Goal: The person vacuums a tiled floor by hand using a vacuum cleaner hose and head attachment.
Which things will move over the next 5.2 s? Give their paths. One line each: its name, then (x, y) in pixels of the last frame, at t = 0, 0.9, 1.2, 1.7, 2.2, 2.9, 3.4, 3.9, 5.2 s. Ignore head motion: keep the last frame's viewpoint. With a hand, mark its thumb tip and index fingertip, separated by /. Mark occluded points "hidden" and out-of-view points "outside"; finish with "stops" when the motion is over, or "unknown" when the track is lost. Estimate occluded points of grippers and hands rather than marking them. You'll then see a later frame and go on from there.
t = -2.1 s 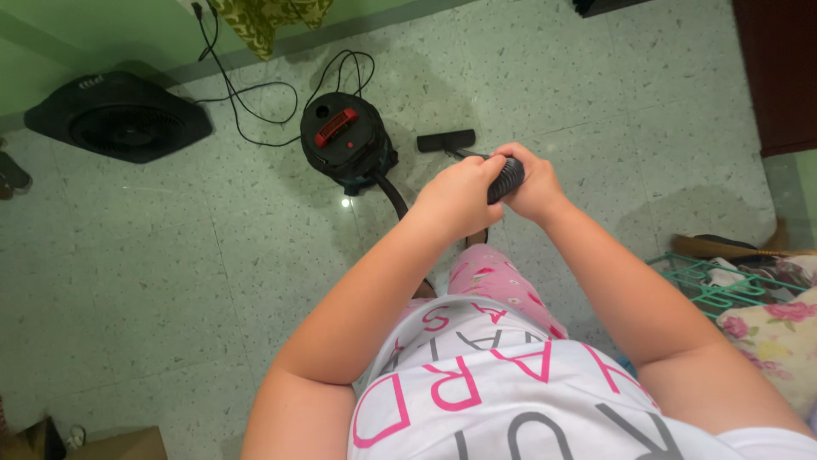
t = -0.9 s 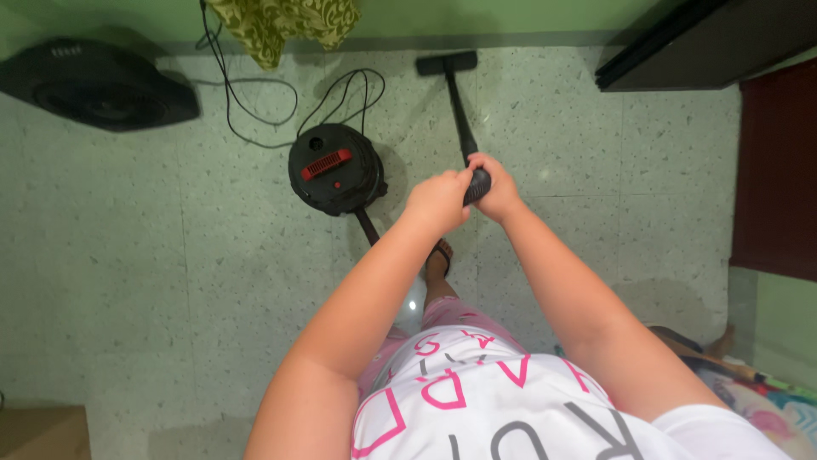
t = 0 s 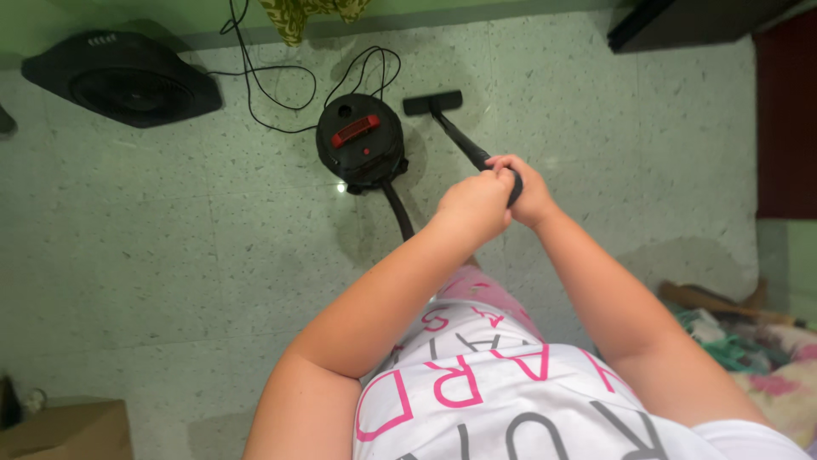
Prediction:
black vacuum hose and wand with floor head: (472, 151) (467, 115) (471, 198) (475, 163) (516, 58) (531, 196) (562, 194) (595, 67) (592, 183)
left hand: (506, 214)/(501, 187) (464, 166)/(479, 136) (469, 251)/(492, 221) (460, 209)/(489, 186) (477, 131)/(505, 94) (498, 262)/(536, 224) (538, 243)/(585, 211) (566, 147)/(597, 110) (560, 232)/(607, 201)
right hand: (487, 188)/(493, 173) (467, 165)/(480, 139) (479, 238)/(492, 208) (469, 208)/(481, 184) (506, 113)/(511, 92) (523, 239)/(528, 216) (558, 227)/(568, 205) (585, 121)/(591, 103) (580, 221)/(592, 199)

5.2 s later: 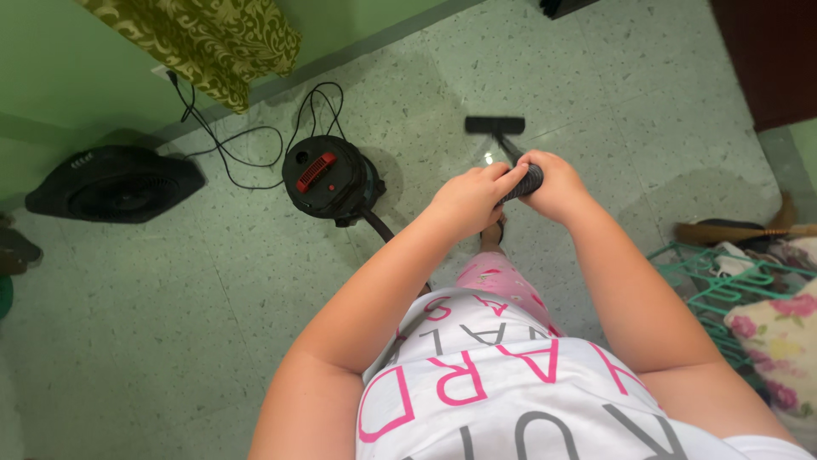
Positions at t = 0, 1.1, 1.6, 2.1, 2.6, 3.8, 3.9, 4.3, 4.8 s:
black vacuum hose and wand with floor head: (513, 153) (562, 32) (628, 102) (601, 56) (616, 70) (682, 40) (709, 25) (758, 20) (706, 37)
black canister vacuum with red handle: (329, 178) (329, 178) (367, 164) (387, 143) (387, 143) (387, 143) (387, 143) (420, 117) (437, 93)
left hand: (495, 209)/(525, 168) (524, 135)/(510, 108) (591, 146)/(585, 102) (548, 123)/(542, 92) (581, 140)/(575, 99) (594, 131)/(580, 116) (621, 107)/(612, 90) (697, 43)/(708, 9) (638, 44)/(652, 11)
right hand: (520, 192)/(523, 168) (565, 85)/(566, 67) (638, 108)/(655, 84) (596, 93)/(609, 74) (608, 112)/(618, 94) (656, 91)/(667, 70) (685, 74)/(700, 51) (764, 35)/(799, 12) (701, 53)/(735, 37)

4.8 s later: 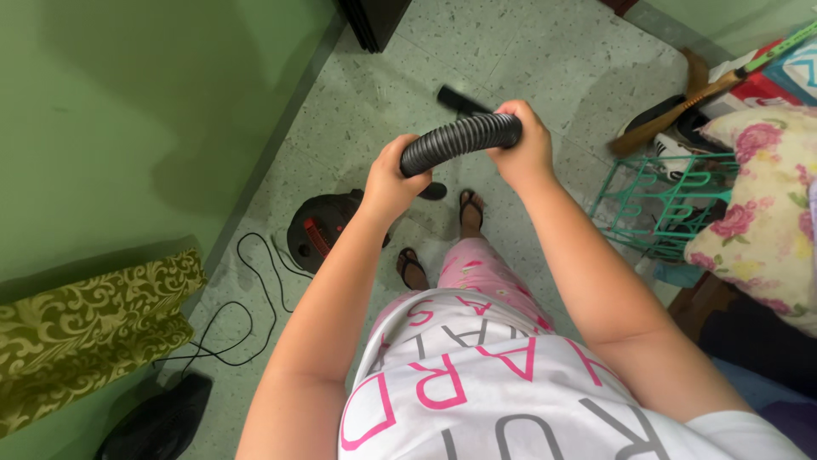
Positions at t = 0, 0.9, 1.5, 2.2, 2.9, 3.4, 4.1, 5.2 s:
black vacuum hose and wand with floor head: (479, 130) outside (496, 82) outside (521, 22) (516, 135) outside (569, 195)
black canister vacuum with red handle: (324, 230) (341, 212) stops
left hand: (428, 172)/(420, 139) (517, 68)/(516, 23) (472, 125)/(490, 71) outside (487, 79)/(496, 32) (482, 156)/(507, 107) (548, 77)/(583, 24) (537, 212)/(569, 178)
right hand: (487, 136)/(502, 115) (540, 50)/(549, 28) (493, 108)/(509, 82) outside (508, 74)/(523, 56) (504, 155)/(529, 126) (583, 59)/(596, 39) (549, 196)/(568, 182)

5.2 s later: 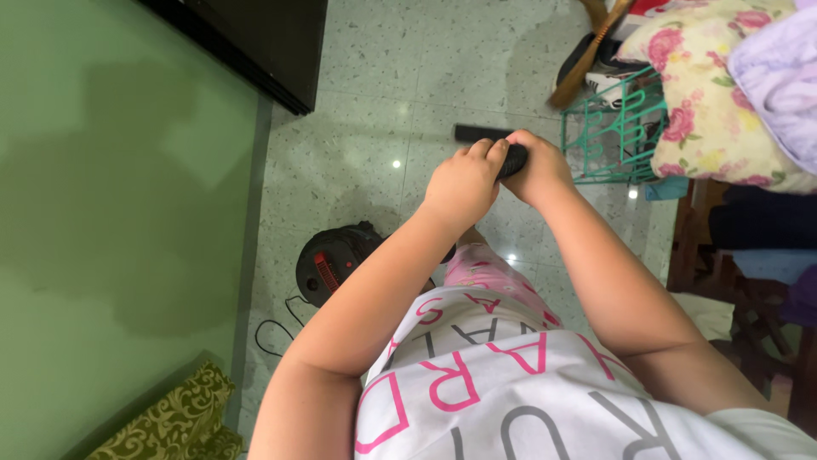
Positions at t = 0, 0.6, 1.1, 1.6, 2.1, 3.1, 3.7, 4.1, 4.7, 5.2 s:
black vacuum hose and wand with floor head: (512, 157) (535, 70) outside (557, 79) (553, 95) outside (565, 160) (549, 148) (572, 70) (568, 139)
black canister vacuum with red handle: (333, 262) (333, 262) (333, 262) (333, 262) (333, 262) (333, 262) (333, 262) (333, 262) (348, 260) (351, 269)
left hand: (491, 184)/(503, 142) (525, 121)/(543, 91) (530, 95)/(534, 48) (535, 138)/(549, 93) (530, 145)/(550, 106) (546, 84)/(549, 35) (538, 199)/(559, 148) (535, 204)/(561, 159) (553, 149)/(565, 109) (547, 218)/(555, 179)
right hand: (498, 166)/(508, 147) (530, 112)/(537, 99) (556, 49)/(563, 32) (543, 120)/(551, 106) (542, 129)/(550, 111) (571, 49)/(580, 31) (549, 166)/(561, 145) (546, 174)/(558, 157) (561, 121)/(567, 103) (549, 191)/(561, 168)

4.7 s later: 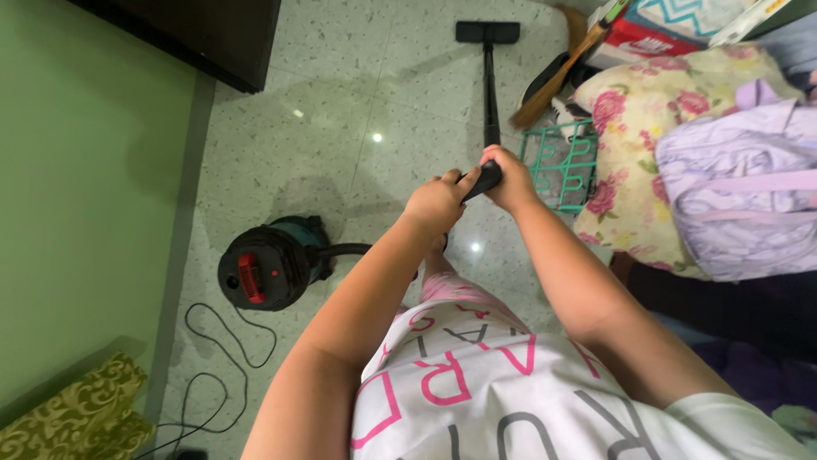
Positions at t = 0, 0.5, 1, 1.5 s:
black vacuum hose and wand with floor head: (492, 130) (463, 216) (403, 398) (433, 359)
left hand: (460, 211)/(477, 172) (429, 294)/(442, 257) (357, 440)/(381, 418) (387, 411)/(415, 392)
right hand: (478, 178)/(484, 162) (445, 258)/(457, 240) (399, 391)/(410, 374) (420, 369)/(432, 357)

